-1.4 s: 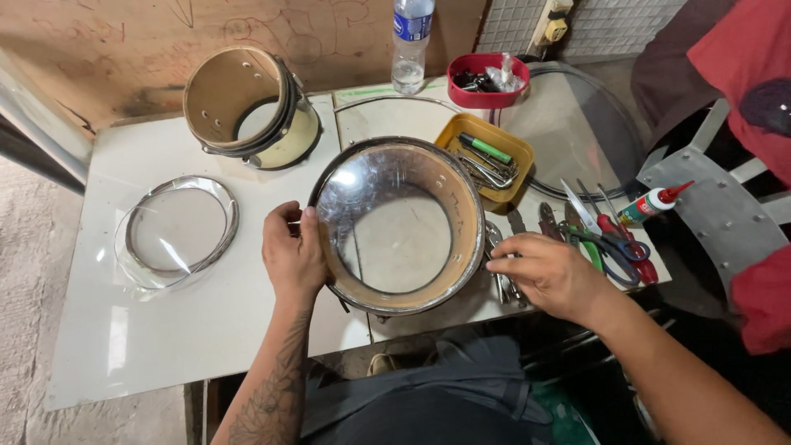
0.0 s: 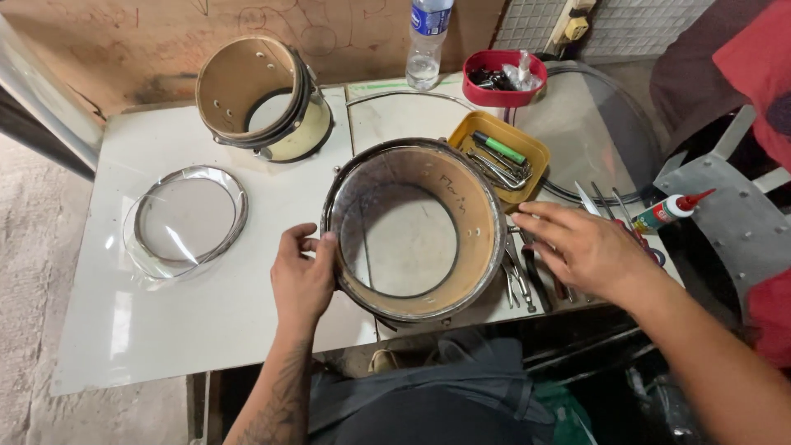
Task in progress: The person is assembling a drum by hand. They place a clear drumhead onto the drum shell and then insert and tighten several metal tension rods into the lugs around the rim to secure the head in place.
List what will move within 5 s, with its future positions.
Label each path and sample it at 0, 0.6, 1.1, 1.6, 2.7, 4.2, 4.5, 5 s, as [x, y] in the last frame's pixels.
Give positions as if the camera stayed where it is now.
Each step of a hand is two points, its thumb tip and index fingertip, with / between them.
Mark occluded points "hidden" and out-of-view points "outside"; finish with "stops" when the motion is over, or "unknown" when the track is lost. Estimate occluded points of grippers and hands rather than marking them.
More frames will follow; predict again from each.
wooden drum with clear head and metal rim: [413, 232] [411, 233] [412, 235] [410, 236] [395, 210] stops
small metal hex key: [514, 230] [511, 231] [513, 230] hidden [479, 272] [483, 260] [477, 267] [483, 263]
left hand: [329, 236]/[313, 229] [324, 229]/[320, 233] [324, 230]/[320, 233] [324, 232]/[318, 237] [325, 243]/[320, 249] stops
right hand: [534, 245]/[514, 218] [510, 242]/[525, 228] [530, 236]/[519, 202] [493, 231]/[519, 227] [491, 276]/[479, 268] [486, 248]/[499, 285] [474, 276]/[482, 258] [497, 271]/[473, 245]

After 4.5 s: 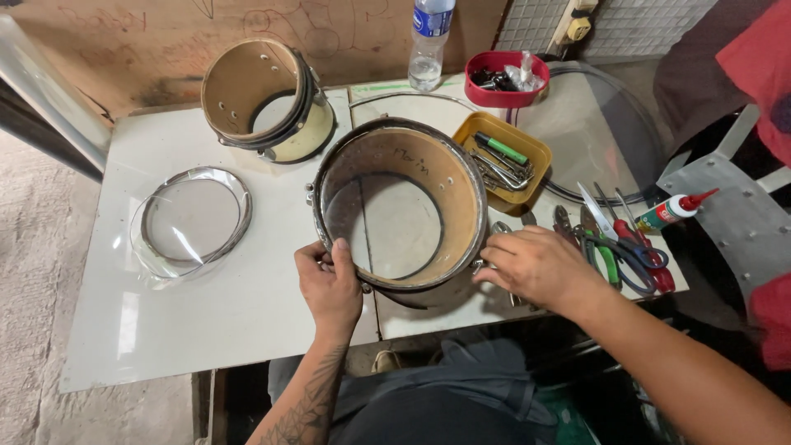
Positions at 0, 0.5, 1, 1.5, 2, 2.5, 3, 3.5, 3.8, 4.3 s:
small metal hex key: [480, 266] [485, 262] [483, 268] [482, 268] [491, 212] [448, 289] [442, 291] [440, 289] [439, 289] [434, 282]
left hand: [336, 244]/[325, 250] [339, 244]/[326, 251] [338, 243]/[327, 251] [336, 244]/[324, 251] [369, 259]/[347, 269] [383, 272]/[360, 239] [387, 276]/[359, 245] stops
right hand: [476, 275]/[484, 257] [499, 270]/[475, 243] [475, 249]/[489, 286] [484, 276]/[479, 253] [483, 216]/[504, 234] [461, 299]/[452, 285] [446, 285]/[436, 291] [464, 280]/[443, 296] [461, 291]/[447, 299] [470, 301]/[422, 287]

